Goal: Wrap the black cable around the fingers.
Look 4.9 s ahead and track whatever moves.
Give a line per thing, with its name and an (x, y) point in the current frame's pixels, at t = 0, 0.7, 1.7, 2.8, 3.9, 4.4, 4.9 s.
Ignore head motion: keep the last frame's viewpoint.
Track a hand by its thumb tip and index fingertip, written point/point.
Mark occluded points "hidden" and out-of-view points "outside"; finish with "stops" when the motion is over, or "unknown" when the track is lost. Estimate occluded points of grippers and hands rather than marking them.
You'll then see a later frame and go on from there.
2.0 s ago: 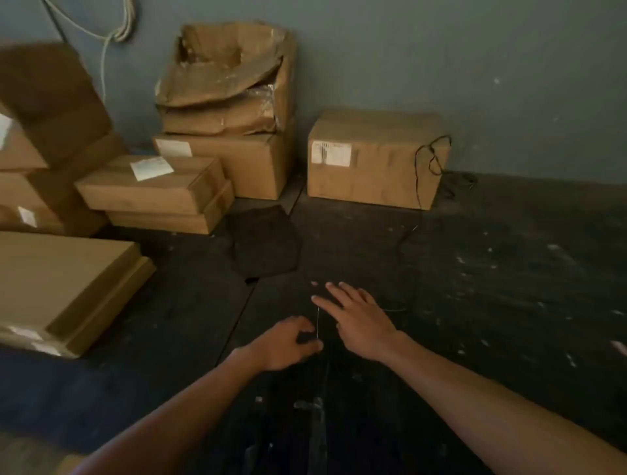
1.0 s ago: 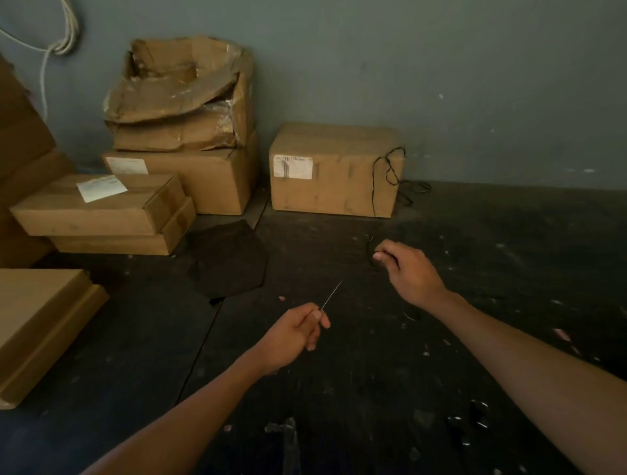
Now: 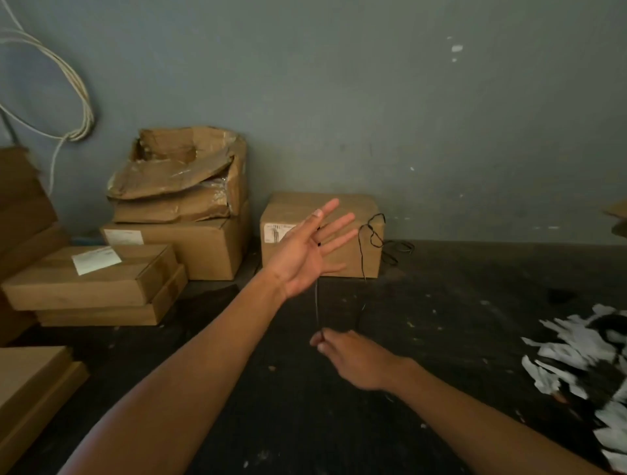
black cable: (338, 299) (343, 275) (341, 283) (335, 288) (314, 271) (322, 292) (324, 287)
left hand: (325, 214)/(342, 203) (327, 287)/(344, 283) (348, 277)/(379, 276) (334, 265)/(362, 274) (317, 234)/(337, 222) (329, 277)/(352, 274) (328, 273)/(358, 268)
right hand: (317, 344)/(309, 345) (354, 259)/(351, 267) (363, 260)/(361, 271) (347, 258)/(351, 255) (301, 342)/(297, 343) (336, 255)/(339, 252) (345, 236)/(341, 243)

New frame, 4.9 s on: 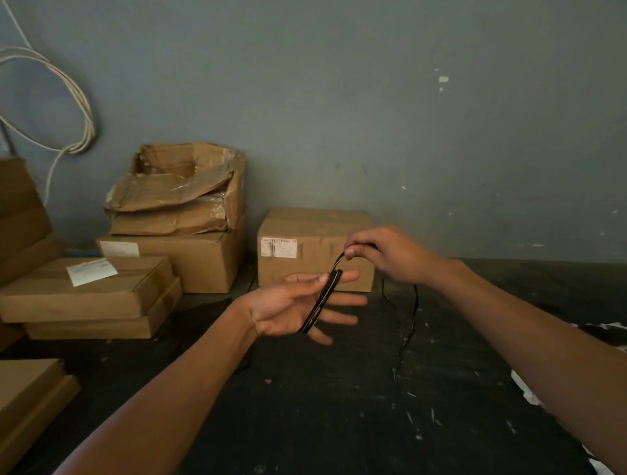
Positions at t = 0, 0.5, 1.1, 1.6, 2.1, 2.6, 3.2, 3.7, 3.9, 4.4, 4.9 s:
black cable: (322, 299) (332, 270) (318, 253) (332, 249) (322, 277) (338, 289) (338, 301) (339, 314) (337, 301) (335, 270) (335, 236)
left hand: (330, 283)/(358, 279) (342, 247)/(371, 241) (311, 223)/(331, 211) (329, 218)/(351, 207) (325, 252)/(343, 246) (344, 273)/(362, 272) (347, 287)/(371, 286) (356, 295)/(384, 300) (355, 282)/(388, 283) (353, 245)/(387, 237) (329, 208)/(349, 196)
right hand: (346, 249)/(342, 256) (332, 313)/(321, 319) (313, 337)/(308, 348) (338, 342)/(336, 347) (336, 296)/(344, 303) (355, 265)/(359, 263) (364, 246)/(365, 243) (363, 250)/(363, 246) (366, 248)/(361, 251) (355, 284)/(343, 286) (321, 337)/(316, 331)

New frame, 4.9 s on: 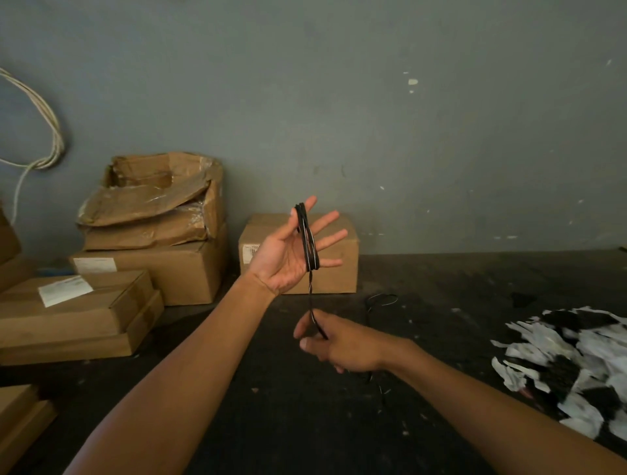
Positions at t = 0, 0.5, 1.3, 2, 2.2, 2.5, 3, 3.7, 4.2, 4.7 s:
black cable: (308, 240) (302, 295) (304, 321) (279, 250) (280, 265) (295, 287) (294, 308) (283, 237) (263, 236) (280, 297)
left hand: (300, 212)/(320, 200) (308, 276)/(323, 273) (314, 303)/(342, 295) (274, 223)/(298, 211) (278, 237)/(298, 229) (300, 266)/(322, 265) (305, 289)/(333, 286) (282, 211)/(311, 197) (258, 211)/(279, 200) (287, 279)/(309, 275)
right hand: (299, 341)/(294, 335) (334, 295)/(328, 285) (349, 249)/(341, 260) (280, 335)/(275, 341) (289, 314)/(293, 327) (310, 277)/(316, 273) (323, 253)/(327, 256) (282, 315)/(280, 321) (265, 312)/(272, 332) (297, 253)/(302, 262)

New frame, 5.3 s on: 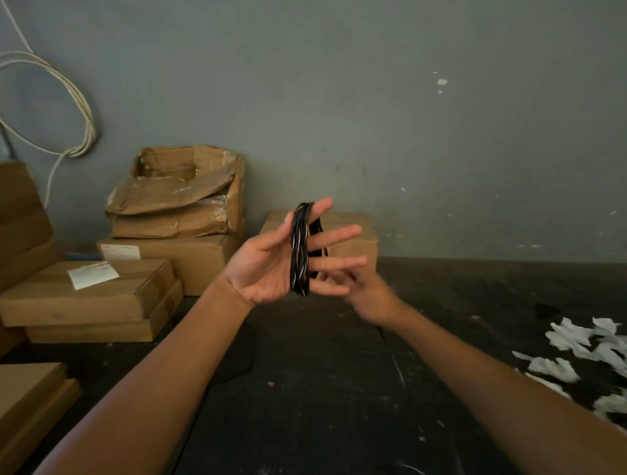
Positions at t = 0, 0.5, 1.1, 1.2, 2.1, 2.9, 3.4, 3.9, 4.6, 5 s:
black cable: (300, 249) (300, 226) (294, 274) (299, 284) (323, 286) (294, 252) (306, 295) (322, 303) (318, 228) (317, 267)
left hand: (311, 225)/(347, 216) (299, 199)/(328, 189) (295, 251)/(313, 246) (304, 264)/(321, 261) (329, 265)/(359, 257) (291, 226)/(311, 217) (310, 274)/(328, 269) (333, 283)/(364, 277) (316, 201)/(345, 189) (317, 242)/(336, 235)
right hand: (336, 274)/(326, 271) (294, 345)/(285, 356) (313, 284)/(314, 302) (322, 265)/(325, 280) (348, 264)/(346, 273) (297, 326)/(294, 343) (342, 241)/(344, 248) (359, 234)/(356, 244) (316, 309)/(309, 321) (332, 306)/(329, 304)

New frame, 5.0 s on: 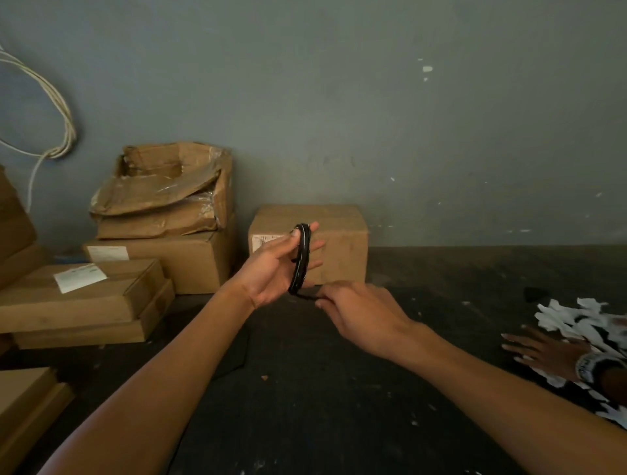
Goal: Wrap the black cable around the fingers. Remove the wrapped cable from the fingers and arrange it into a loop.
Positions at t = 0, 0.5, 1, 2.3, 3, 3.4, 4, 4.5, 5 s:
black cable: (301, 260) (324, 292) (321, 315) (377, 433) (364, 443) (360, 425) (356, 417) (358, 414) (341, 382)
black binder clip: hidden hidden hidden outside outside (374, 389) (360, 383) (362, 376) (351, 367)
left hand: (301, 234)/(320, 226) (328, 269)/(345, 270) (338, 286)/(356, 307) (370, 399)/(374, 408) (356, 406)/(361, 414) (352, 391)/(355, 389) (353, 375)/(356, 383) (354, 364)/(361, 376) (335, 353)/(337, 358)
right hand: (316, 298)/(314, 296) (327, 280)/(344, 258) (335, 301)/(331, 285) (394, 394)/(385, 397) outside (376, 393)/(374, 381) (359, 379)/(357, 376) (365, 370)/(362, 371) (365, 350)/(359, 365)

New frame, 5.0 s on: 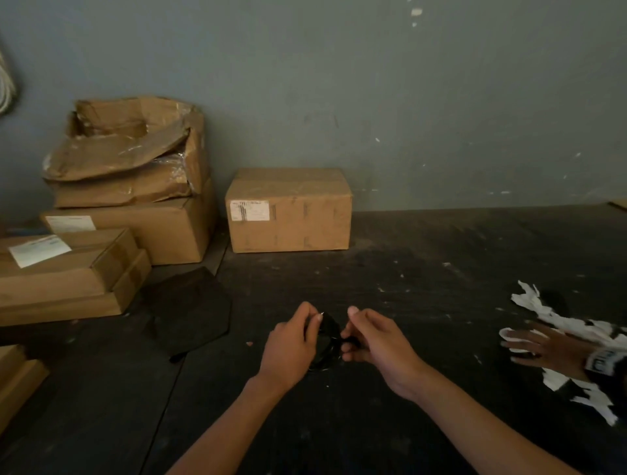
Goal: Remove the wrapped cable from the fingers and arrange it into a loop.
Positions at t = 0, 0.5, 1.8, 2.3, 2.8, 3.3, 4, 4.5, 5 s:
black cable: (325, 346) (319, 323) (344, 330) (340, 345) (341, 337) (339, 352) (345, 324) (348, 354) (364, 393)
black binder clip: (335, 331) (339, 310) (340, 305) (336, 317) (340, 313) (340, 326) (376, 321) (363, 380) (361, 421)
left hand: (319, 318)/(321, 322) (309, 299)/(309, 298) (331, 316)/(339, 318) (330, 323)/(334, 325) (334, 319)/(339, 318) (332, 326)/(340, 334) (336, 331)/(338, 321) (340, 340)/(350, 340) (357, 367)/(362, 355)
right hand: (349, 313)/(343, 328) (344, 321)/(340, 322) (346, 328)/(337, 319) (352, 333)/(347, 322) (350, 322)/(343, 313) (347, 332)/(344, 326) (377, 325)/(374, 318) (408, 378)/(408, 365) (447, 420)/(451, 410)

